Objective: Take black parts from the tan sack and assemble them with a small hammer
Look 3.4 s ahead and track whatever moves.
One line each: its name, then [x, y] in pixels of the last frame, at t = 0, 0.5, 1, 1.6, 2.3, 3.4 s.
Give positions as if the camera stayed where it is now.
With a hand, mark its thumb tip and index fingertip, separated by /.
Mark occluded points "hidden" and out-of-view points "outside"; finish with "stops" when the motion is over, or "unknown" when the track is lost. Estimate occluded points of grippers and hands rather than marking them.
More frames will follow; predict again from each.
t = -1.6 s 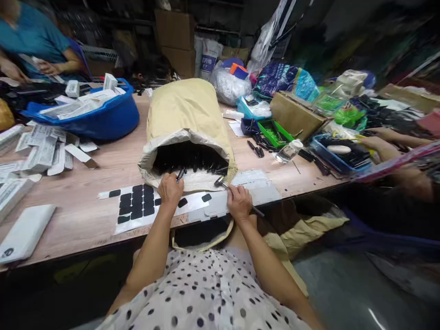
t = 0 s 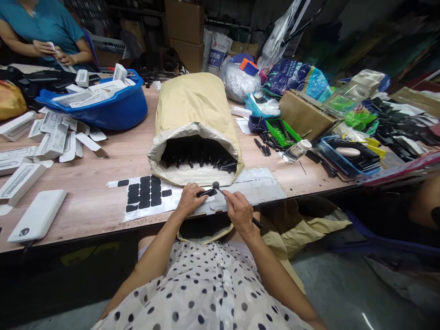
small hammer with black grip: [236, 205] [238, 190] [239, 190] [239, 190] [238, 190] [228, 207]
slim black part: [206, 192] [206, 194] [214, 231] hidden hidden hidden
slim black part: hidden hidden hidden hidden [192, 167] [201, 193]
left hand: [205, 196]/[207, 194] [205, 196]/[205, 194] [214, 233]/[214, 232] [218, 223]/[215, 229] [191, 171]/[191, 169] [203, 194]/[205, 192]
right hand: [227, 196]/[221, 190] [232, 185]/[228, 182] [230, 185]/[227, 182] [230, 185]/[227, 182] [229, 185]/[227, 182] [220, 200]/[211, 193]

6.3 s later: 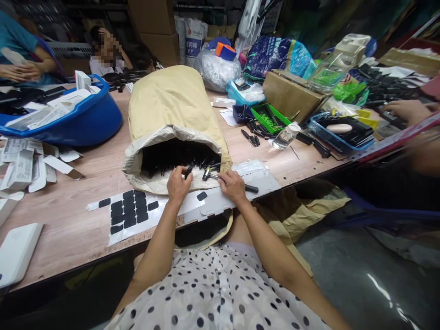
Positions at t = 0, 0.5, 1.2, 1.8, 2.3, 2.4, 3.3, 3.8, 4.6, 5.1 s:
small hammer with black grip: [230, 182] [230, 185] [221, 213] [228, 196] [234, 185] [234, 185] [233, 185] [232, 185] [230, 192] [219, 208]
slim black part: [187, 171] [197, 198] [193, 200] [196, 200] [198, 196] [197, 197] hidden hidden hidden hidden
left hand: [189, 175]/[188, 173] [194, 202]/[194, 198] [193, 202]/[195, 199] [194, 203]/[194, 199] [191, 196]/[194, 201] [190, 196]/[192, 204] [201, 237]/[201, 237] [181, 163]/[175, 164] [193, 200]/[193, 197] [192, 201]/[194, 199]
right hand: [219, 179]/[216, 176] [220, 180]/[216, 178] [211, 207]/[199, 197] [220, 189]/[213, 182] [224, 182]/[218, 177] [224, 182]/[218, 177] [222, 182]/[216, 176] [221, 182]/[215, 177] [218, 184]/[214, 180] [205, 203]/[196, 197]

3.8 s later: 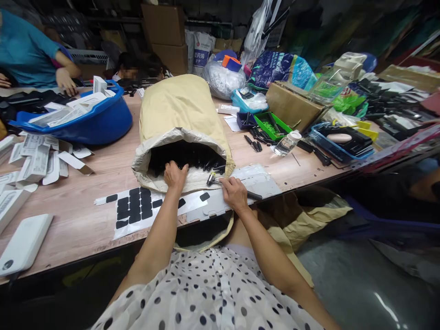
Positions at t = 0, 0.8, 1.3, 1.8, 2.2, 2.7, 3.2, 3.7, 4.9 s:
small hammer with black grip: [234, 188] [233, 195] [221, 210] [227, 204] [234, 189] [234, 189] [233, 188] [233, 190] [225, 201]
slim black part: hidden [195, 200] [191, 200] [194, 199] [194, 200] [212, 231] hidden hidden hidden
left hand: [186, 165]/[180, 166] [195, 201]/[196, 198] [194, 202]/[196, 201] [194, 202]/[196, 199] [194, 203]/[195, 200] [209, 230]/[210, 233] [211, 231]/[207, 234] [168, 164]/[167, 160] [193, 197]/[194, 194]
right hand: [224, 185]/[218, 179] [221, 187]/[217, 182] [208, 204]/[199, 198] [215, 197]/[208, 190] [221, 185]/[217, 182] [221, 185]/[217, 182] [220, 185]/[217, 181] [220, 186]/[217, 183] [213, 191]/[207, 188]

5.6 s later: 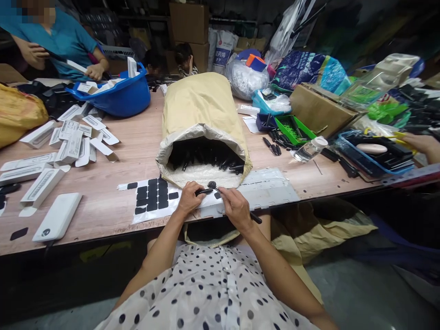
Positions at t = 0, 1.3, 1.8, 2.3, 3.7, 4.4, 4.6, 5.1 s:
small hammer with black grip: [234, 203] [243, 190] [242, 190] [241, 190] [239, 207] [243, 190] stops
slim black part: [203, 192] [221, 233] hidden hidden hidden hidden hidden hidden
slim black part: hidden hidden hidden hidden [205, 197] [207, 198] [219, 218] hidden
left hand: [202, 194]/[205, 193] [218, 233]/[220, 234] [220, 203]/[217, 206] [188, 167]/[188, 165] [205, 200]/[207, 198] [209, 202]/[209, 199] [218, 221]/[219, 221] [218, 237]/[215, 238]
right hand: [222, 195]/[214, 189] [229, 184]/[226, 182] [229, 185]/[225, 182] [228, 185]/[225, 182] [227, 199]/[218, 195] [230, 185]/[225, 182] stops

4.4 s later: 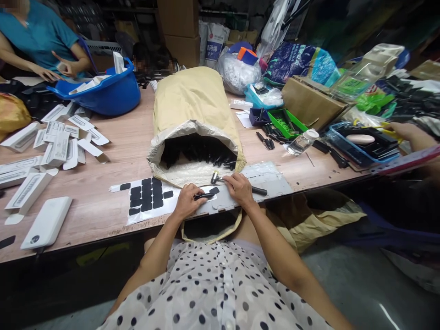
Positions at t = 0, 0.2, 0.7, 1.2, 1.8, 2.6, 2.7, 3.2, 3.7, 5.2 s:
small hammer with black grip: [239, 185] [239, 185] [238, 185] [237, 185] [236, 184] [231, 198] [229, 200] [234, 202] [241, 186] [239, 185]
slim black part: [203, 195] [215, 215] hidden hidden hidden hidden hidden hidden hidden hidden
slim black part: hidden hidden hidden hidden [199, 179] [202, 190] [201, 191] [202, 190] [203, 192] hidden
left hand: [205, 198]/[205, 196] [215, 217]/[216, 217] [215, 233]/[213, 234] [187, 155]/[184, 155] [199, 182]/[200, 178] [202, 193]/[204, 191] [202, 193]/[203, 192] [202, 193]/[203, 191] [203, 195]/[204, 192] [174, 165]/[172, 160]
right hand: [226, 181]/[221, 179] [225, 181]/[221, 178] [225, 180]/[221, 178] [224, 181]/[220, 178] [223, 181]/[220, 179] [218, 190]/[211, 186] [217, 192]/[209, 189] [222, 192]/[215, 189] [228, 179]/[224, 177] [226, 179]/[223, 177]

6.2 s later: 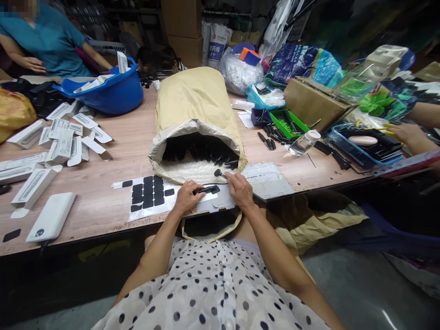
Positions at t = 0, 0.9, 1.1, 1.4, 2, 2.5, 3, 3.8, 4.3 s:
small hammer with black grip: [238, 188] [235, 201] [240, 192] [240, 183] [238, 183] [238, 183] [238, 183] [238, 183] [236, 190]
slim black part: [205, 190] [203, 190] [205, 190] [206, 190] [213, 200] hidden hidden hidden hidden
left hand: [203, 192]/[204, 190] [202, 192]/[205, 190] [203, 194]/[204, 191] [204, 193]/[204, 191] [209, 202]/[211, 202] [209, 233]/[210, 231] [198, 157]/[194, 153] [201, 193]/[204, 191] [202, 193]/[204, 190]
right hand: [228, 179]/[222, 174] [224, 193]/[215, 188] [228, 184]/[220, 178] [227, 177]/[222, 175] [226, 178]/[222, 175] [226, 178]/[222, 175] [224, 178]/[221, 175] [225, 178]/[221, 176] [225, 181]/[218, 177]

